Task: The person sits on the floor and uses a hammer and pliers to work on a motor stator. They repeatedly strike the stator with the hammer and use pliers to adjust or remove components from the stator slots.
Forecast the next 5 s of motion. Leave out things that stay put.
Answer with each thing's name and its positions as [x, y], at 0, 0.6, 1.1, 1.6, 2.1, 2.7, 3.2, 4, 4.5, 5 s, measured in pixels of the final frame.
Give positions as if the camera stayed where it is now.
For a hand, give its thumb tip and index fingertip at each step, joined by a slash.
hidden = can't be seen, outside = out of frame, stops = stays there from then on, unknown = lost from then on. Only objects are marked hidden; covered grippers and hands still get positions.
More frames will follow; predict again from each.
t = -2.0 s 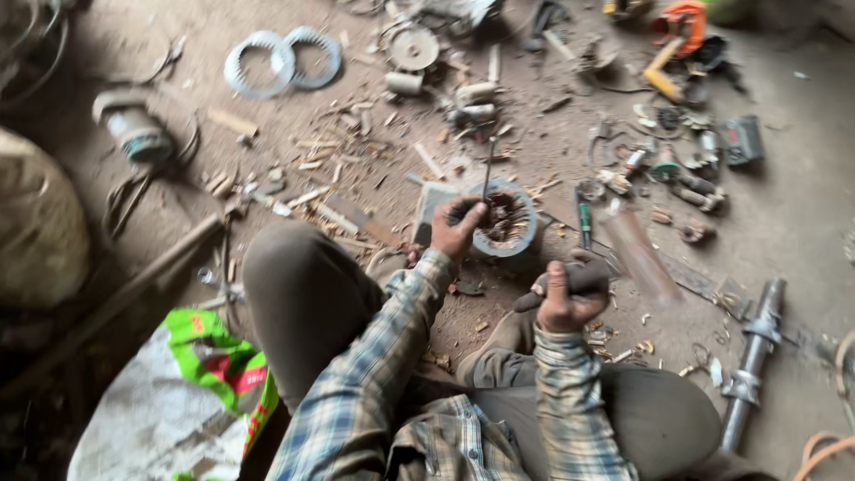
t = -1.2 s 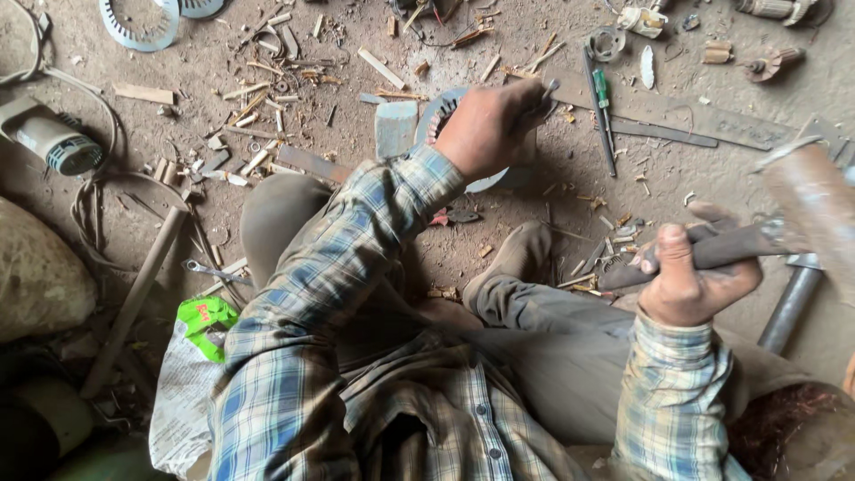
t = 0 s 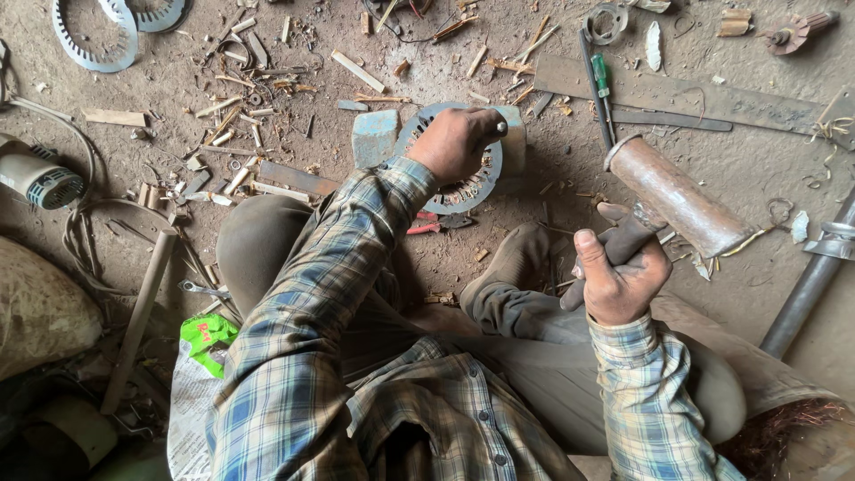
hammer with cylindrical metal head: [648, 223] [559, 191] [544, 183] [567, 172] [559, 173] [539, 161] [557, 171] [561, 164] [566, 151] [553, 153]
right hand: [582, 231]/[599, 210] [539, 228]/[570, 192] [530, 223]/[565, 176] [548, 209]/[587, 169] [540, 203]/[579, 165] [531, 208]/[557, 161] [540, 207]/[575, 169] [544, 203]/[583, 167] [549, 202]/[586, 156] [540, 202]/[574, 156]

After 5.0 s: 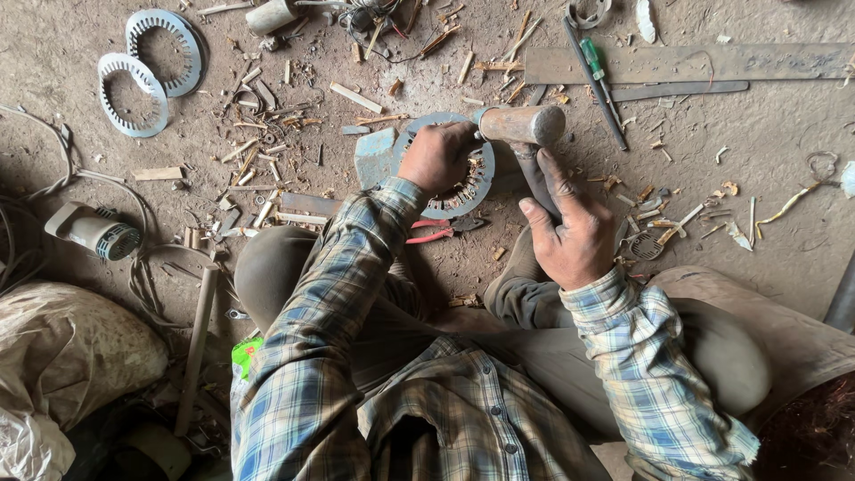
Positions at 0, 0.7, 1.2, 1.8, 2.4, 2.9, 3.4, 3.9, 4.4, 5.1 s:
hammer with cylindrical metal head: [526, 151] [516, 154] [514, 157] [507, 153] [539, 148] [549, 143] [538, 150] [524, 165] [546, 163] [518, 164]
right hand: [524, 201]/[545, 151] [520, 202]/[534, 155] [516, 201]/[533, 155] [517, 203]/[526, 156] [535, 202]/[559, 151] [539, 198]/[568, 147] [531, 201]/[555, 151] [527, 208]/[540, 165] [556, 208]/[568, 169] [532, 208]/[536, 168]

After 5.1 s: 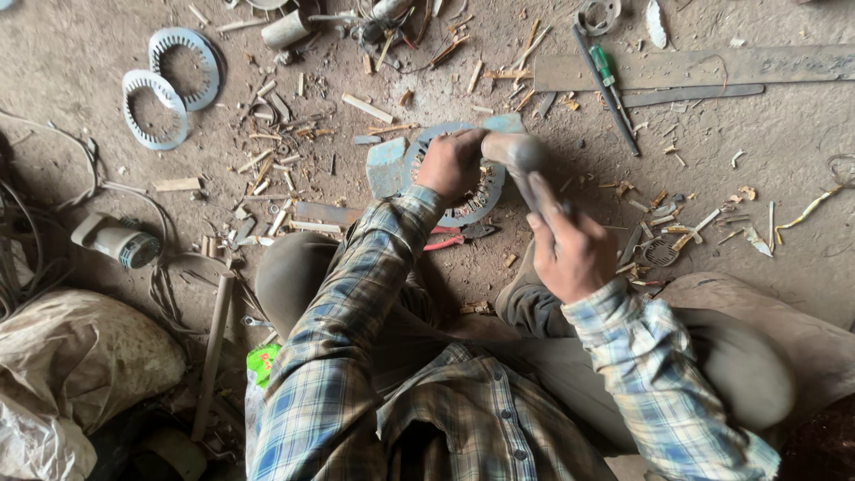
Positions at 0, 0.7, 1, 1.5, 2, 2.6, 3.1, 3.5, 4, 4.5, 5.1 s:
hammer with cylindrical metal head: [520, 168] [553, 172] [521, 161] [537, 156] [556, 169] [519, 157] [529, 154] [526, 156] [560, 162] [530, 157] [524, 133]
left hand: [479, 153]/[491, 134] [479, 156]/[496, 145] [482, 151]/[495, 136] [486, 152]/[493, 142] [484, 155]/[497, 141] [493, 164]/[490, 148] [493, 161]/[495, 149] [493, 161]/[498, 147] [496, 159]/[504, 149] [464, 156]/[489, 128] [441, 142]/[434, 109]
right hand: [534, 212]/[538, 172] [560, 219]/[577, 180] [537, 213]/[545, 171] [543, 209]/[557, 163] [541, 206]/[561, 168] [533, 205]/[541, 161] [536, 200]/[547, 162] [534, 201]/[545, 166] [528, 199]/[537, 156] [534, 201]/[545, 157] [532, 186]/[550, 139]

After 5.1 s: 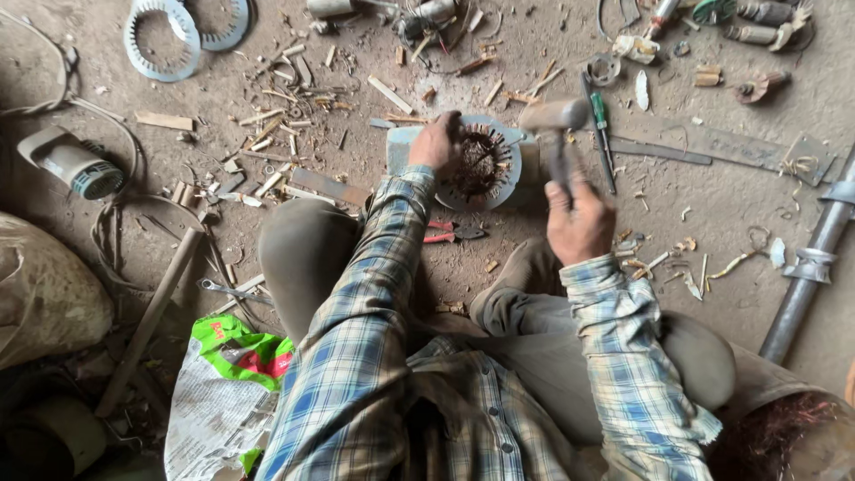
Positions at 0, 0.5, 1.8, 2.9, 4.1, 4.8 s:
hammer with cylindrical metal head: [556, 138] [592, 136] [575, 133] [525, 146] [670, 175] outside
left hand: [451, 144]/[451, 114] [454, 139]/[454, 117] [455, 139]/[455, 115] [450, 142]/[451, 112] [509, 253]/[505, 244] [448, 260]/[446, 245]
right hand: [552, 184]/[576, 147] [573, 186]/[605, 151] [558, 177]/[586, 146] [524, 188]/[542, 159] [642, 202]/[669, 180] [803, 273]/[853, 249]

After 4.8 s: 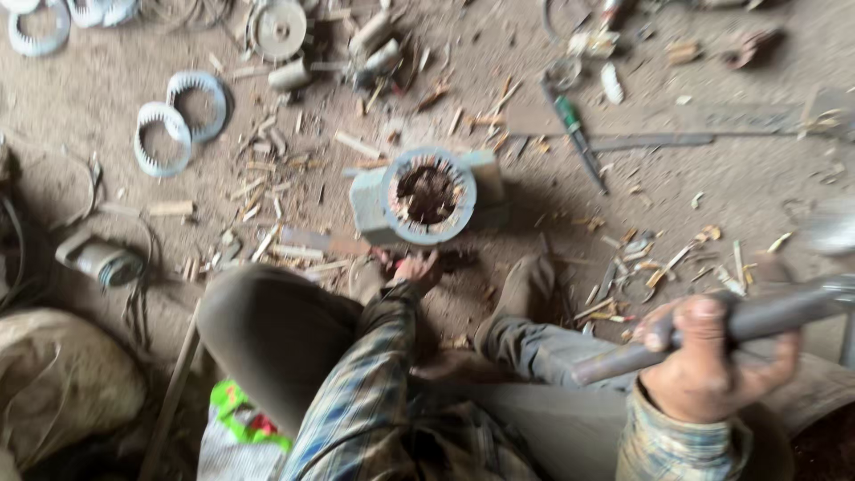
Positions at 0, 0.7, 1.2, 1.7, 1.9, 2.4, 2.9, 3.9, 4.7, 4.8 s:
hammer with cylindrical metal head: [788, 305] [732, 271] [553, 240] [507, 256] [516, 255] [518, 254] [513, 250] [513, 249] [531, 254] [511, 266]
red-handled pliers: [417, 263] [503, 344] [445, 278] [434, 248] [430, 231] [431, 233] [429, 229] [422, 231] [412, 260] [413, 256]
left hand: [426, 293]/[425, 278] [495, 307]/[509, 312] [456, 261]/[460, 256] [453, 255]/[458, 248] [448, 242]/[449, 234] [443, 245]/[443, 231] [456, 282]/[441, 263] [447, 260]/[466, 267] [446, 279]/[468, 270] [445, 277]/[467, 269]
right hand: [702, 295]/[765, 260] [650, 312]/[686, 267] [512, 285]/[520, 265] [479, 273]/[488, 267] [482, 269]/[491, 262] [485, 268]/[497, 262] [480, 263]/[489, 258] [484, 262]/[492, 258] [508, 268]/[520, 242] [500, 269]/[512, 244]

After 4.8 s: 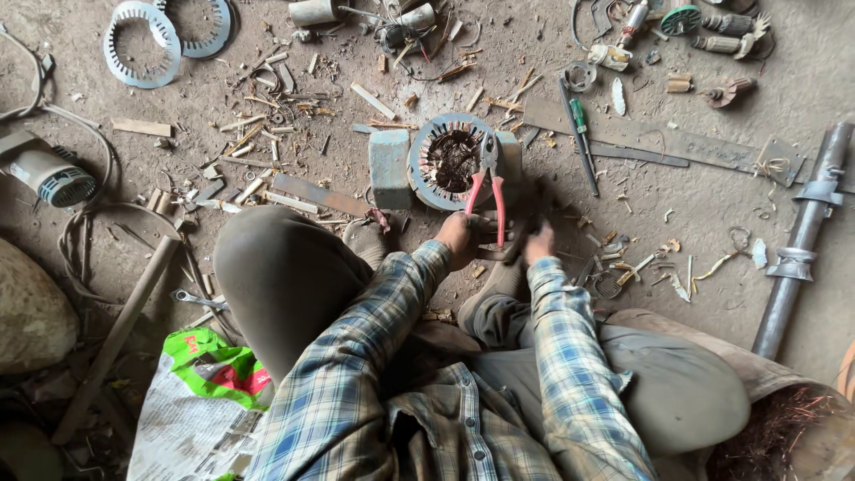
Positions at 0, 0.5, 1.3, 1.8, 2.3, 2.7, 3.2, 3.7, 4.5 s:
hammer with cylindrical metal head: [529, 224] hidden hidden [500, 237] stops
red-handled pliers: [488, 180] [499, 188] [505, 173] [509, 166] [504, 157] [509, 151] [512, 155] stops
left hand: [482, 220]/[502, 215] [497, 207]/[506, 205] [514, 229]/[521, 226] [456, 162]/[447, 91] [443, 143]/[442, 89] [450, 149]/[447, 91] [431, 139]/[446, 92] [431, 136]/[445, 96] [444, 151]/[447, 96]
right hand: [525, 223]/[536, 202] [498, 209]/[519, 189] [510, 216]/[526, 158] [530, 201]/[535, 145] [526, 194]/[534, 144] [521, 173]/[529, 133] [520, 192]/[537, 121] [517, 198]/[529, 121] [522, 191]/[524, 136]

